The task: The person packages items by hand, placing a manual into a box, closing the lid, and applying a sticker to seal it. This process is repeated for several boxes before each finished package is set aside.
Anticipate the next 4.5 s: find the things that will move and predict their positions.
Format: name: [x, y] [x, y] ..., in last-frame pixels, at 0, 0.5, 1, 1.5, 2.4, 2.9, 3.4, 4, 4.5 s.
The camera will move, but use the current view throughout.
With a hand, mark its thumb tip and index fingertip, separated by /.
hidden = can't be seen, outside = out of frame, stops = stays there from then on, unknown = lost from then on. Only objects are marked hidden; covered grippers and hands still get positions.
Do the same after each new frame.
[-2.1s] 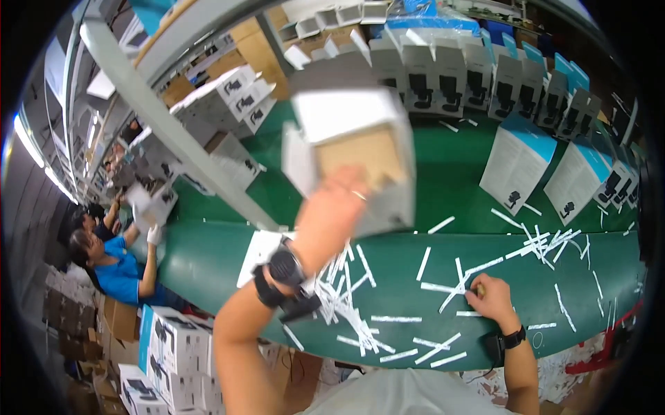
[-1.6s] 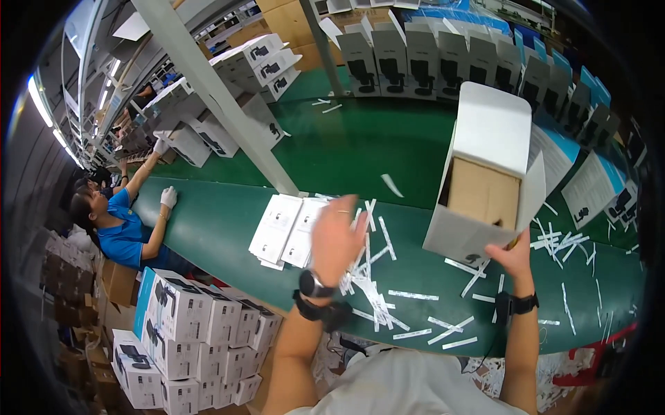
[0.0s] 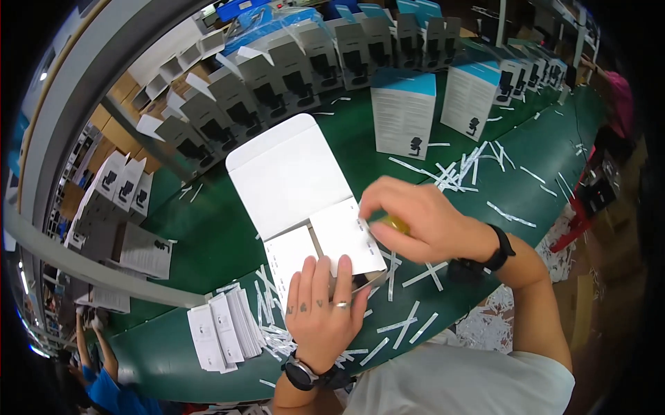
white product box with blue lid: [320, 244] [323, 243] [328, 234] [330, 237] [330, 257] [327, 254] [321, 246] [320, 252] [328, 240]
small yellow tool: [395, 223] [376, 212] [290, 253] [372, 131] [350, 210] [328, 282] [394, 252] [391, 242] [389, 234]
white adhesive backing strip: hidden hidden hidden hidden [319, 295] [314, 311] hidden hidden hidden
left hand: [363, 291]/[346, 260] [362, 286]/[347, 260] [370, 282]/[351, 261] [346, 291]/[339, 260] [333, 307]/[326, 292] [330, 307]/[314, 292] [317, 290]/[297, 284] [326, 298]/[316, 292] [326, 290]/[305, 286]
right hand: [378, 243]/[366, 221] [361, 216]/[369, 209] [283, 267]/[289, 248] [348, 137]/[356, 111] [311, 289]/[312, 268] [322, 300]/[320, 281] [365, 274]/[355, 240] [370, 278]/[368, 261] [358, 271]/[351, 226]

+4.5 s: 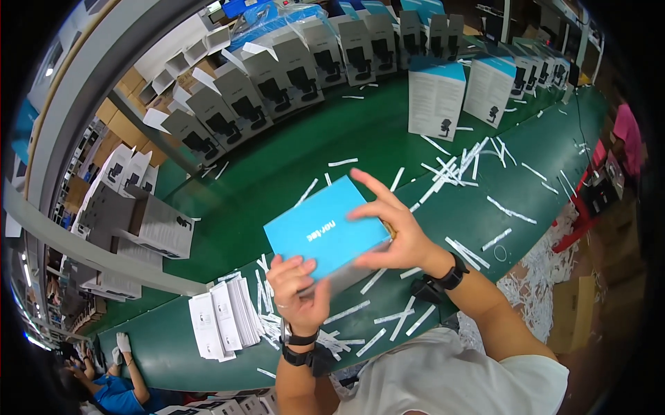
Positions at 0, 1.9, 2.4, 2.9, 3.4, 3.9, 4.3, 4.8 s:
white product box with blue lid: [328, 233] [394, 120] stops
white product box with blue lid: [161, 228] [323, 229] [316, 232] [312, 230] [315, 230] [306, 226] [301, 223] [272, 249]
small yellow tool: [389, 228] hidden [395, 244] [408, 238] [372, 192] [351, 202] [285, 240] [292, 245]
white folded manual: hidden [223, 305] [158, 313] hidden hidden hidden hidden hidden
left hand: [324, 283]/[304, 278] [236, 308]/[223, 307] [157, 331]/[110, 372] [286, 279]/[255, 243] [343, 277]/[333, 247] [347, 273]/[338, 247] [350, 276]/[345, 249] [353, 276]/[340, 240]
right hand: [356, 264]/[351, 219] [386, 263]/[374, 194] [375, 266]/[368, 212] [382, 257]/[366, 217] [358, 193]/[362, 187] [322, 215]/[336, 205] [273, 251]/[280, 232] [364, 127]/[363, 97]

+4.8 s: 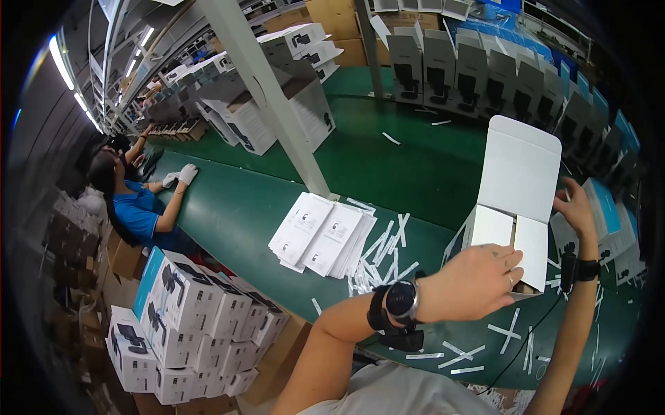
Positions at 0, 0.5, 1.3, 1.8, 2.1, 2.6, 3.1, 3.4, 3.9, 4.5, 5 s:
white product box with blue lid: [504, 233] [492, 243] [519, 246] [510, 248] [512, 250] [504, 244] [493, 238] [499, 250] [494, 247] [547, 192] [600, 229]
white product box with blue lid: [306, 114] [306, 114] [306, 114] [306, 114] [306, 114] [306, 114] [306, 114] [306, 114] [306, 114] [384, 116] [521, 249]
small yellow tool: [496, 239] [512, 253] [587, 237] [587, 261] [586, 276] [569, 274] [552, 272] [541, 271] [539, 261] hidden hidden
white adhesive backing strip: hidden [475, 268] [534, 303] [520, 325] [572, 250] hidden hidden hidden hidden hidden hidden
left hand: [504, 298]/[518, 264] [483, 282]/[487, 268] [490, 272]/[469, 230] [475, 276]/[468, 259] [468, 272]/[465, 260] [463, 285]/[462, 265] [475, 281]/[476, 268] [483, 276]/[493, 220] [383, 119]/[377, 107] [381, 135]/[381, 128] [466, 274]/[478, 267]
right hand: [558, 193]/[569, 171] [495, 259]/[508, 246] [559, 248]/[575, 224] [552, 284]/[557, 281] [568, 270]/[583, 251] [510, 293]/[522, 275] [498, 283]/[518, 274] [510, 286]/[531, 235] [509, 286]/[530, 223] [563, 195]/[584, 184] [557, 259]/[563, 244]

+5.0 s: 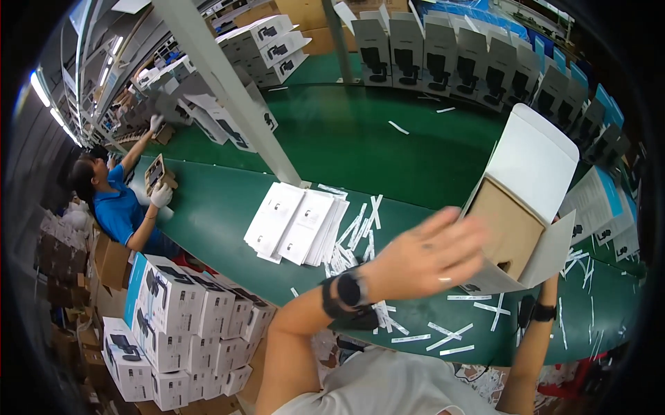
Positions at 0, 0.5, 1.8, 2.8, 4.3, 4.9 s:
white product box with blue lid: [509, 228] [495, 234] [480, 226] [480, 213] [482, 227] [492, 227]
small yellow tool: hidden hidden [537, 251] hidden [553, 236] [540, 228]
white adhesive backing strip: hidden hidden [437, 221] [443, 233] [561, 226] hidden
left hand: [449, 255]/[462, 247] [292, 216]/[280, 214] [471, 287]/[491, 261] stops
right hand: [548, 238]/[553, 222] [518, 274]/[522, 262] [526, 259]/[529, 243] [449, 222]/[464, 210] [537, 256]/[549, 219] [523, 232]/[536, 218]

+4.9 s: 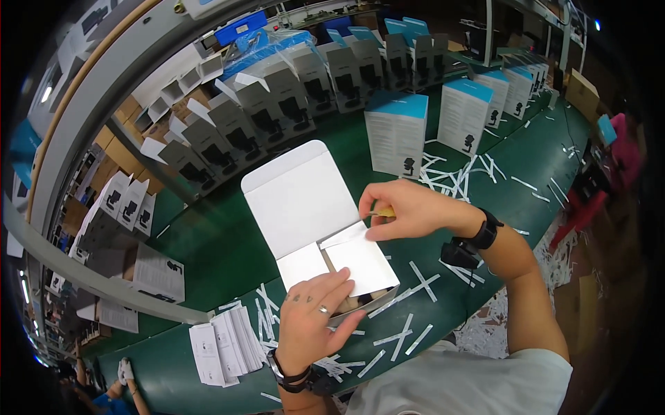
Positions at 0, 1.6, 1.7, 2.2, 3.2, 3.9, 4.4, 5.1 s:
white product box with blue lid: [330, 259] [319, 279] [319, 276] [338, 265] [343, 265] [351, 256] [344, 238] [366, 141]
white product box with blue lid: [154, 274] [154, 274] [154, 274] [154, 274] [154, 274] [154, 274] [154, 274] [190, 237]
small yellow tool: [384, 212] hidden [427, 180] hidden hidden hidden hidden hidden
left hand: [360, 314]/[352, 287] [342, 311]/[311, 293] [328, 314]/[271, 289] [347, 321]/[333, 311] [236, 342]/[202, 267] [354, 310]/[329, 245] [276, 289]/[274, 246] [209, 265]/[197, 253]
right hand: [368, 232]/[376, 206] [391, 221]/[388, 193] [409, 210]/[409, 169] [385, 291]/[380, 277] [374, 302]/[368, 264] [371, 300]/[355, 247] [371, 255]/[361, 208] [437, 193]/[434, 185]

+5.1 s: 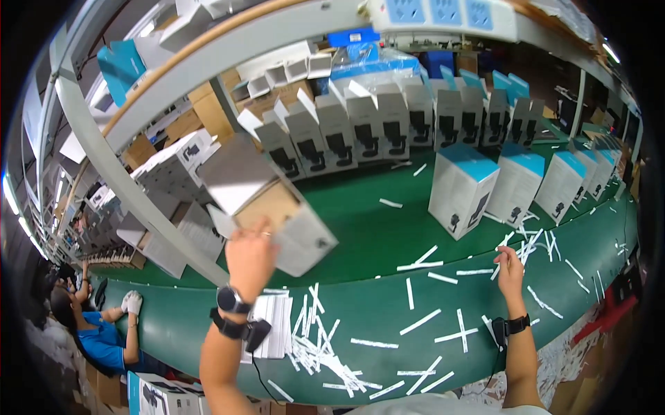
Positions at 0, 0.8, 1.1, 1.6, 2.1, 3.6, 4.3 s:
white product box with blue lid: [275, 218] [385, 262] [385, 262] [385, 262] [385, 262] [377, 254] [381, 256]
white folded manual: hidden [262, 321] [261, 319] [214, 321] [330, 248] hidden hidden
left hand: [277, 248]/[270, 234] [280, 330]/[266, 318] [266, 327]/[264, 324] [209, 338]/[208, 339] [327, 264]/[320, 231] [406, 301]/[395, 281] [404, 303]/[401, 274]
right hand: [498, 252]/[498, 245] [445, 293]/[442, 295] [444, 293]/[441, 293] [437, 295]/[435, 295] [446, 289]/[442, 289] [355, 262]/[361, 255] [436, 205]/[442, 172]

